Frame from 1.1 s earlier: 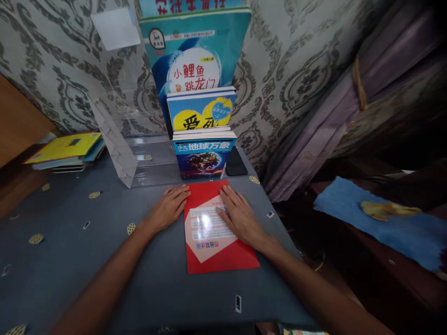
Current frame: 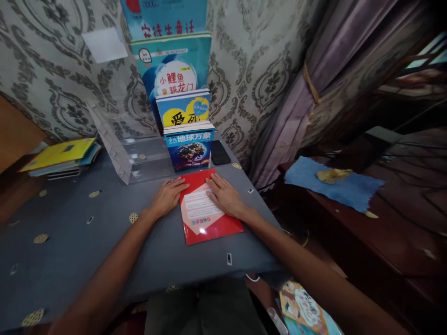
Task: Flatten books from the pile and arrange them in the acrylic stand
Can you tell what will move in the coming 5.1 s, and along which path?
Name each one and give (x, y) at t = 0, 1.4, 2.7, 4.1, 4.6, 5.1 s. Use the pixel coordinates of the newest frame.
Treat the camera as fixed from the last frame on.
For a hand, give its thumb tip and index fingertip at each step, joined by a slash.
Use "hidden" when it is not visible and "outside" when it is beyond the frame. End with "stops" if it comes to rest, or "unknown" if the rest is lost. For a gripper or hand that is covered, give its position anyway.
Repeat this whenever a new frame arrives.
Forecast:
red picture puzzle book: (207, 204) (211, 237) (199, 193) (202, 209) stops
left hand: (178, 191)/(189, 186) (190, 284)/(195, 248) (156, 182)/(168, 182) unknown
right hand: (207, 192)/(206, 180) (211, 218)/(205, 203) (223, 200)/(214, 195) (217, 197)/(217, 200) (204, 196)/(199, 190) (176, 200)/(171, 185)

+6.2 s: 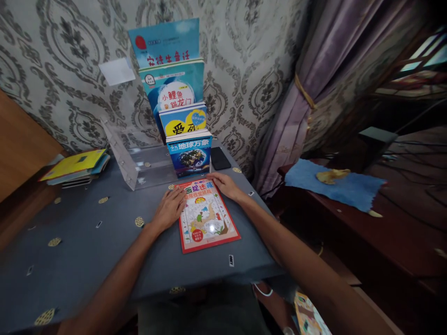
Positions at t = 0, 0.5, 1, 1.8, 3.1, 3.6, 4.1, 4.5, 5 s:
left hand: (185, 201)/(188, 193) (209, 202)/(214, 194) (217, 210)/(224, 204) (226, 234)/(238, 233) (212, 258)/(225, 243) (187, 204)/(193, 198) (183, 199)/(187, 191) stops
right hand: (213, 179)/(204, 177) (212, 178)/(204, 176) (211, 179)/(204, 176) (211, 182)/(204, 177) (212, 184)/(204, 180) (212, 184)/(204, 180) (211, 184)/(204, 180) (209, 185)/(203, 181) (190, 205)/(186, 191)

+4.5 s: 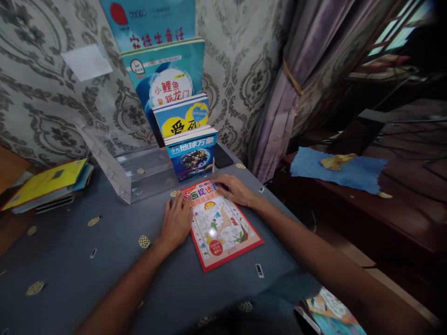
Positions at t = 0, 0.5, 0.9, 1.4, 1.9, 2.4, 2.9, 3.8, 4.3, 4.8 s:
red picture puzzle book: (219, 221) (219, 221) (219, 221) (219, 221) (215, 219) (212, 218) (197, 218) (192, 222) (174, 221) (174, 223)
left hand: (190, 207)/(193, 196) (188, 208)/(192, 198) (188, 207)/(187, 196) (183, 203)/(179, 190) (190, 207)/(190, 197) (185, 205)/(185, 192) (171, 201)/(171, 191) (166, 205)/(165, 189) (149, 214)/(151, 197) (151, 224)/(156, 207)
right hand: (215, 187)/(208, 183) (198, 212)/(190, 197) (209, 196)/(206, 183) (207, 195)/(205, 182) (211, 187)/(208, 175) (212, 181)/(207, 180) unknown

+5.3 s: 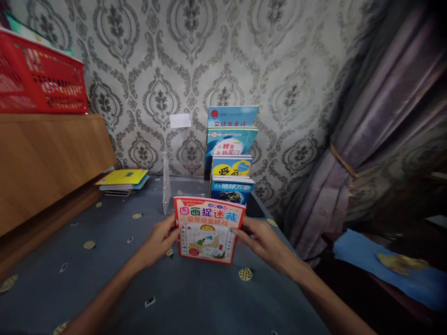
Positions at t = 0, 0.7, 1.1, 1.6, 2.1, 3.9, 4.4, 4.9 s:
red picture puzzle book: (207, 233) (185, 187) (178, 134) (182, 129) (184, 132) hidden (185, 137) (185, 137)
left hand: (183, 228)/(190, 221) (158, 187)/(162, 182) (155, 132)/(155, 134) (159, 130)/(160, 130) (165, 131)/(164, 133) unknown
right hand: (231, 228)/(220, 224) (217, 194)/(198, 180) (203, 141)/(197, 142) unknown

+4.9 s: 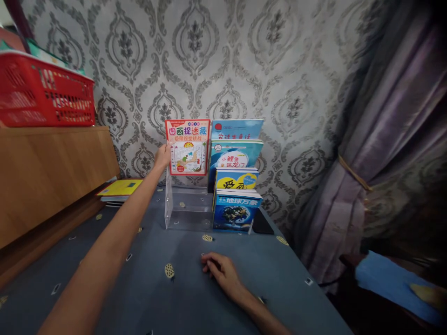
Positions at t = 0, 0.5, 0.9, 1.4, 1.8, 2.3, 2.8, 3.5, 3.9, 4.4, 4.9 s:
yellow book with red spine: (122, 187) (122, 187) (122, 187) (122, 187) (122, 187) (122, 187) (122, 187) (122, 187) (126, 186) (126, 196) (127, 219)

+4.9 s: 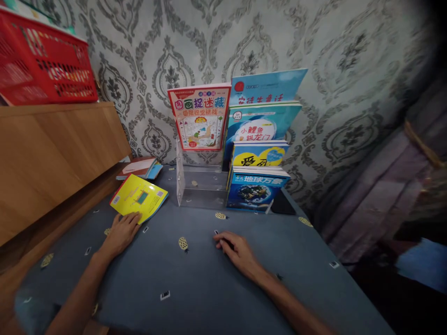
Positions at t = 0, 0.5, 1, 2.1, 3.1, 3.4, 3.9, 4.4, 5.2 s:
yellow book with red spine: (140, 197) (138, 208) (140, 209) (157, 231) (227, 247) (247, 251) (243, 251) stops
left hand: (138, 224)/(143, 217) (139, 208)/(139, 204) (134, 201)/(129, 197) (149, 219)/(142, 218) (196, 240)/(193, 235) (212, 241)/(210, 239) (220, 231)/(226, 225) stops
right hand: (220, 240)/(212, 241) (219, 240)/(212, 241) (220, 241)/(212, 241) (217, 248)/(209, 244) (218, 252)/(214, 253) (219, 248)/(216, 250) (224, 238)/(220, 227) (227, 244)/(227, 227) (260, 239)/(260, 227)

